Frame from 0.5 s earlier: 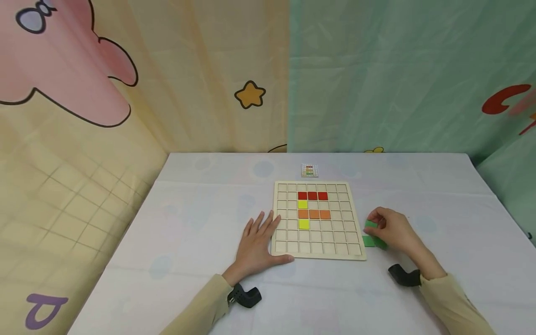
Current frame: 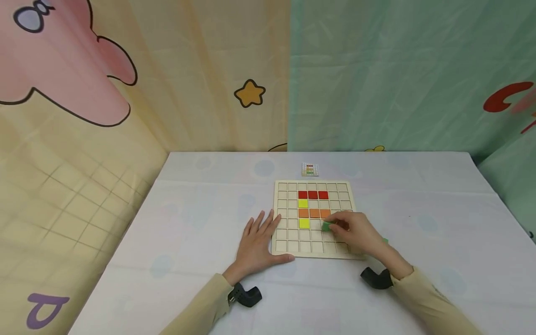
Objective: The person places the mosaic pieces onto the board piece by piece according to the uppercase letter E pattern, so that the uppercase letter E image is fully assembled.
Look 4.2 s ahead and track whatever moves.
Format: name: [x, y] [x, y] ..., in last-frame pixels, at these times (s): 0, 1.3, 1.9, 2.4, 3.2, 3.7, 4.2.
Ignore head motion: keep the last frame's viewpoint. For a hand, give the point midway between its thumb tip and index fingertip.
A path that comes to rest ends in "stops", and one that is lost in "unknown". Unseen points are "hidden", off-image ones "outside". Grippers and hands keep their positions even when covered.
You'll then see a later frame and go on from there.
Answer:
green square mosaic tile: [326, 226] [305, 235] stops
green square mosaic tile: hidden hidden [367, 233] [367, 229] [322, 233] [317, 235] [316, 235]
right hand: [326, 228] [329, 237] [368, 238] [364, 232] [323, 235] [316, 236] [333, 236]

